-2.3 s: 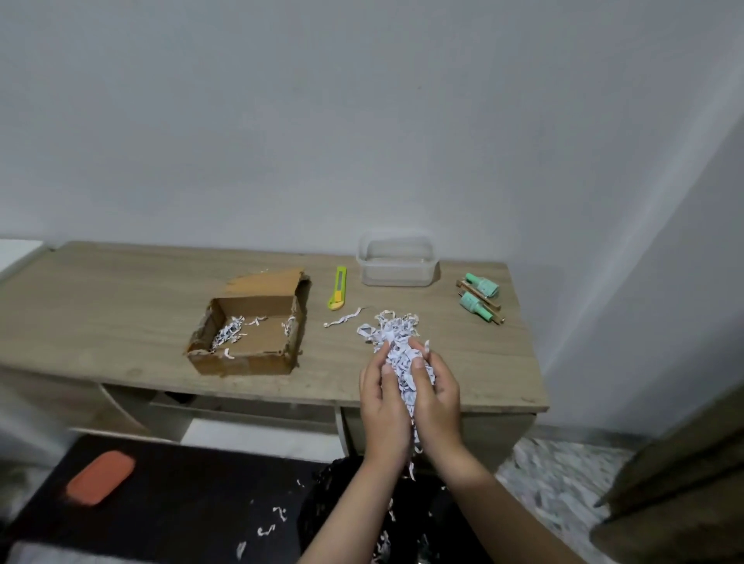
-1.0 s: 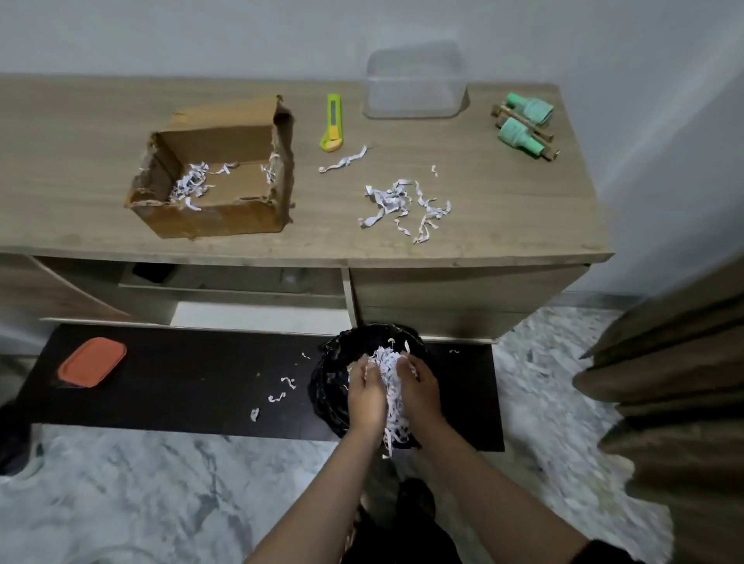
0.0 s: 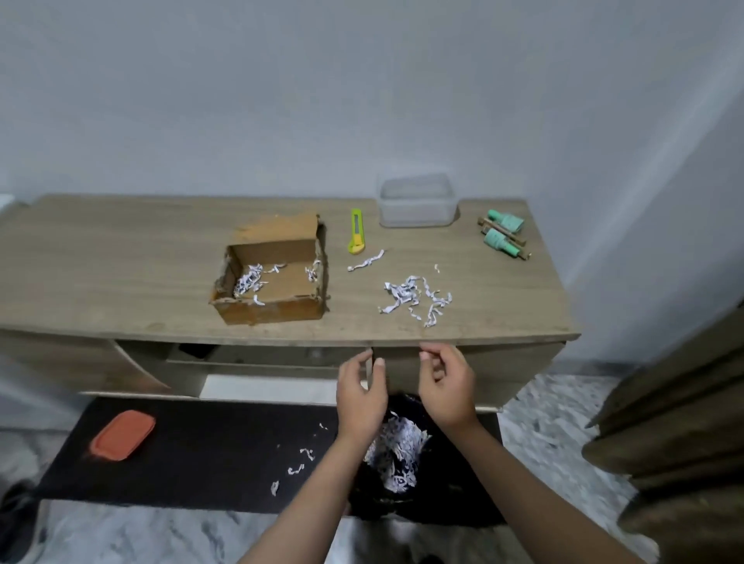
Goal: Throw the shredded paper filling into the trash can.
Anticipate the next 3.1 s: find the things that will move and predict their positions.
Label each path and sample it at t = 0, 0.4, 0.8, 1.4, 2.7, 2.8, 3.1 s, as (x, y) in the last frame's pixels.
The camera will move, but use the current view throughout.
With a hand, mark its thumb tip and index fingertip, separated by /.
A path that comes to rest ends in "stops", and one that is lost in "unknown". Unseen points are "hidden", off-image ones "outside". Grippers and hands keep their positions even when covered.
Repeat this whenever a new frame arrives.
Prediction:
small bunch of white paper shreds: (414, 299) (414, 299) (387, 284) (388, 296) (412, 392) hidden hidden
left hand: (379, 361)/(375, 354) (376, 300)/(368, 292) (361, 308)/(356, 297) (364, 308)/(356, 299) (371, 316)/(354, 305) (371, 316)/(354, 306) (374, 318)/(369, 311)
right hand: (426, 354)/(418, 347) (394, 317)/(437, 268) (365, 294)/(384, 239) (388, 296)/(382, 295) (406, 391)/(410, 376) (412, 378)/(410, 373) (412, 336)/(413, 339)

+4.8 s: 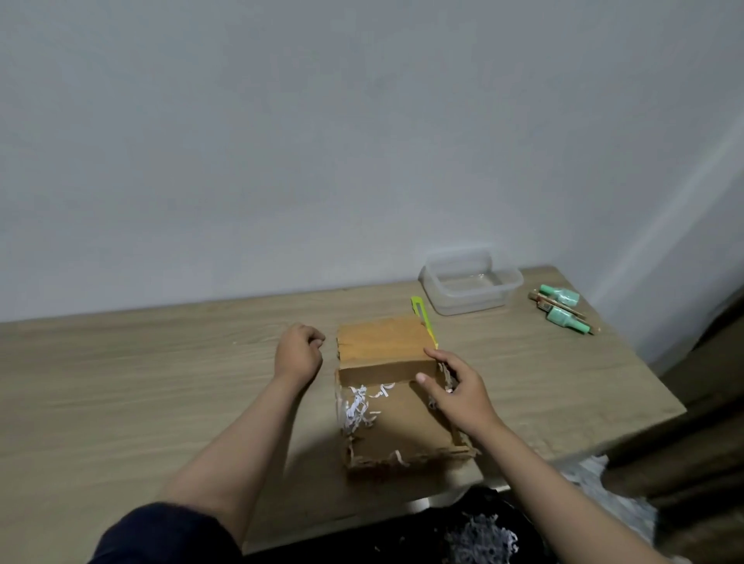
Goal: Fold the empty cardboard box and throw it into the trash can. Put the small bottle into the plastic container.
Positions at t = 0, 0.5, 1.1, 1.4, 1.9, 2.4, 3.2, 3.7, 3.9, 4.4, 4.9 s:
brown cardboard box: (398, 409) (398, 409) (394, 407) (398, 411) (448, 428) (610, 540) outside outside outside hidden hidden
left hand: (312, 344)/(321, 343) (363, 379)/(360, 350) (406, 472)/(341, 381) (404, 470)/(337, 394) (476, 510)/(416, 430) outside/(572, 546) outside (573, 482)/(545, 449) (539, 429)/(516, 405) (528, 360)/(497, 334) (527, 361)/(497, 335)
right hand: (418, 378)/(423, 352) (422, 373)/(423, 351) (444, 345)/(428, 349) (465, 347)/(435, 352) (495, 432)/(494, 389) (679, 556)/(675, 504) outside/(597, 533) (594, 437)/(587, 421) (587, 403)/(582, 388) (567, 330)/(571, 305) (549, 321)/(541, 289)

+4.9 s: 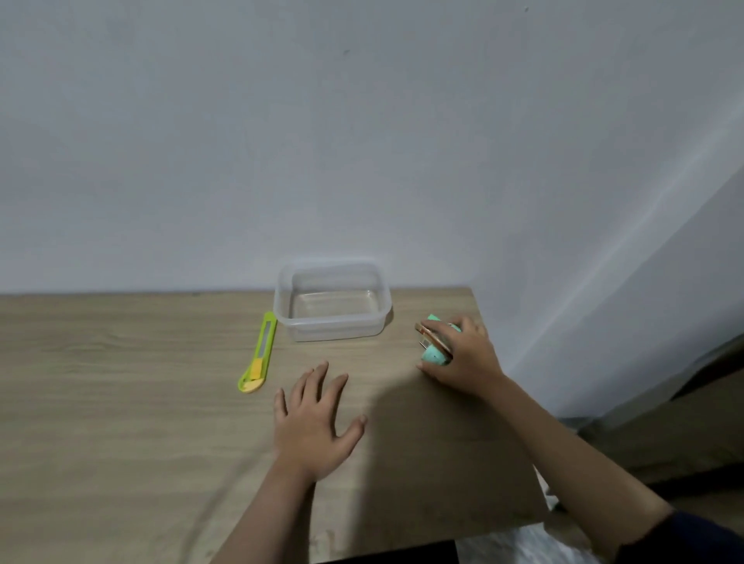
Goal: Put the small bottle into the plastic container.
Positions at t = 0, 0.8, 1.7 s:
bundle of small green bottles and brown sticks: (439, 341) (379, 275) (329, 299)
right hand: (420, 365)/(423, 322) (366, 308)/(361, 263) (320, 300)/(312, 277)

